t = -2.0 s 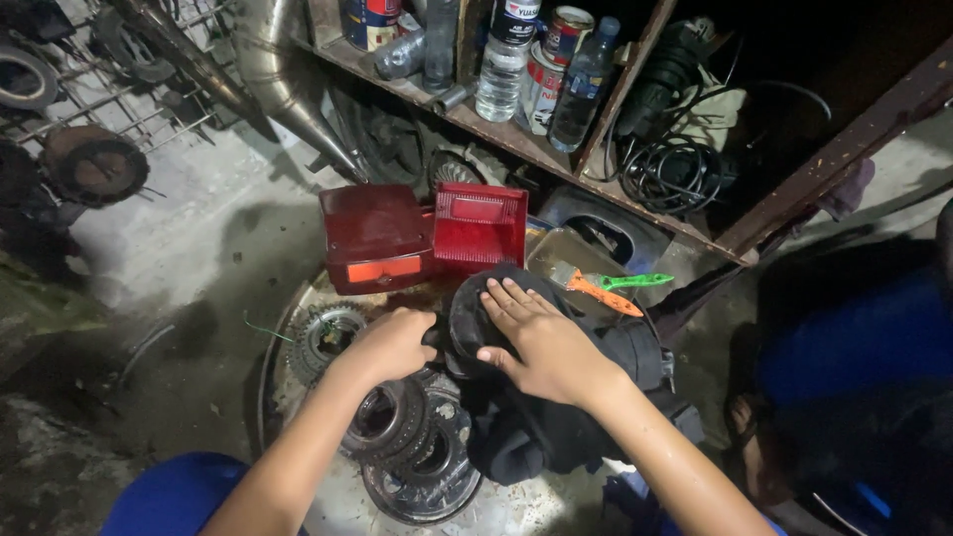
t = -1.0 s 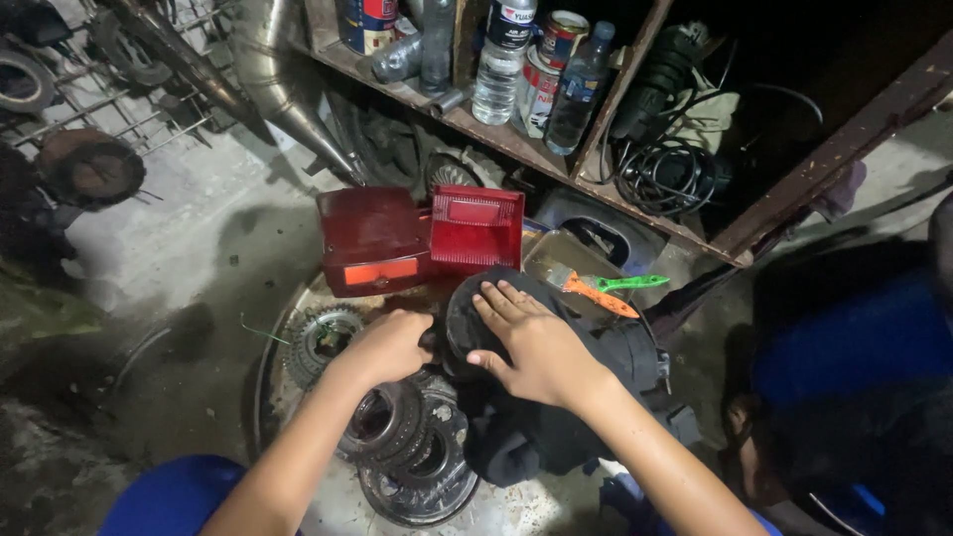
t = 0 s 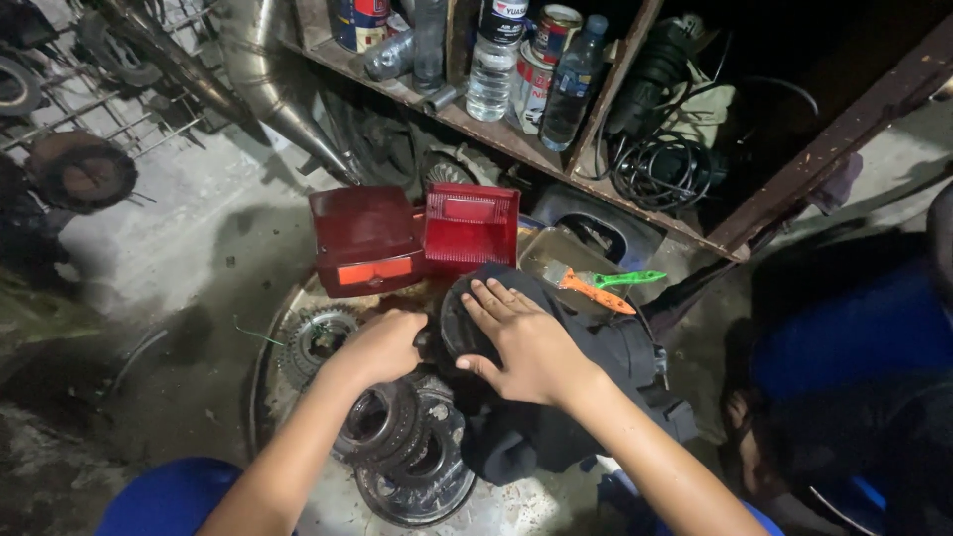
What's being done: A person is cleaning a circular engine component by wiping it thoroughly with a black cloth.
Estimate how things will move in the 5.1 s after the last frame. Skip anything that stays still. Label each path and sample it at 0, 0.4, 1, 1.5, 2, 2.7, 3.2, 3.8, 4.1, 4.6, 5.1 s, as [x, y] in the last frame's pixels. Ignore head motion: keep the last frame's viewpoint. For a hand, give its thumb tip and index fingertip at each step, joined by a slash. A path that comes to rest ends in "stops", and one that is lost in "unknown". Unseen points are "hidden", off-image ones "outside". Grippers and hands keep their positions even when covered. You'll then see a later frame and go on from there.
right hand: [458, 363]/[465, 295] [478, 340]/[487, 288] [464, 360]/[464, 296] [479, 345]/[487, 287] [465, 369]/[470, 302] [470, 345]/[478, 289] [460, 364]/[470, 299] [459, 342]/[470, 285] [461, 358]/[471, 296] [457, 351]/[470, 293] [469, 349]/[476, 290]

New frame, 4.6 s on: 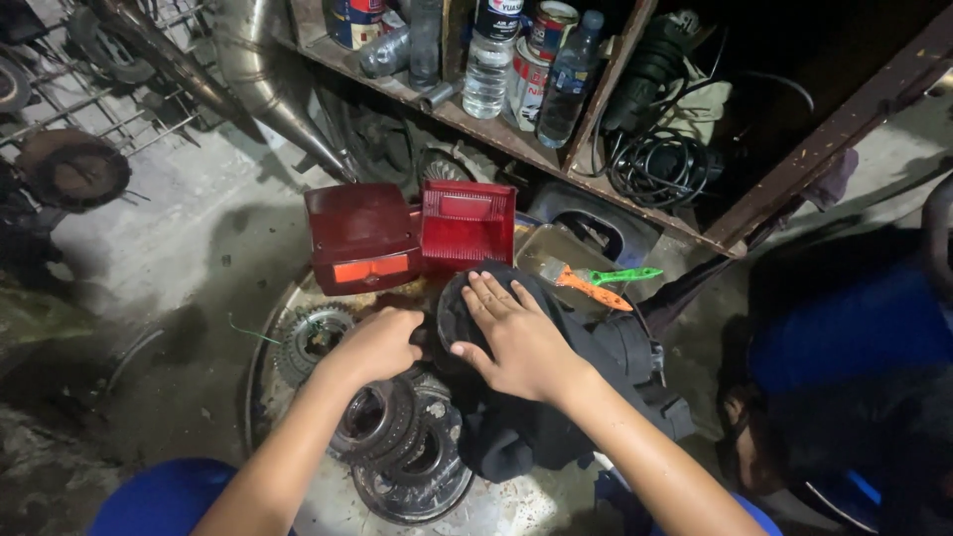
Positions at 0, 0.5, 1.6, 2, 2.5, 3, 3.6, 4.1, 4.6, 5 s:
right hand: [455, 348]/[468, 290] [466, 346]/[474, 287] [477, 340]/[470, 294] [480, 346]/[473, 295] [463, 340]/[466, 290] [469, 355]/[479, 292] [456, 342]/[465, 288] [466, 349]/[474, 293] [451, 355]/[465, 291] [462, 354]/[468, 297]

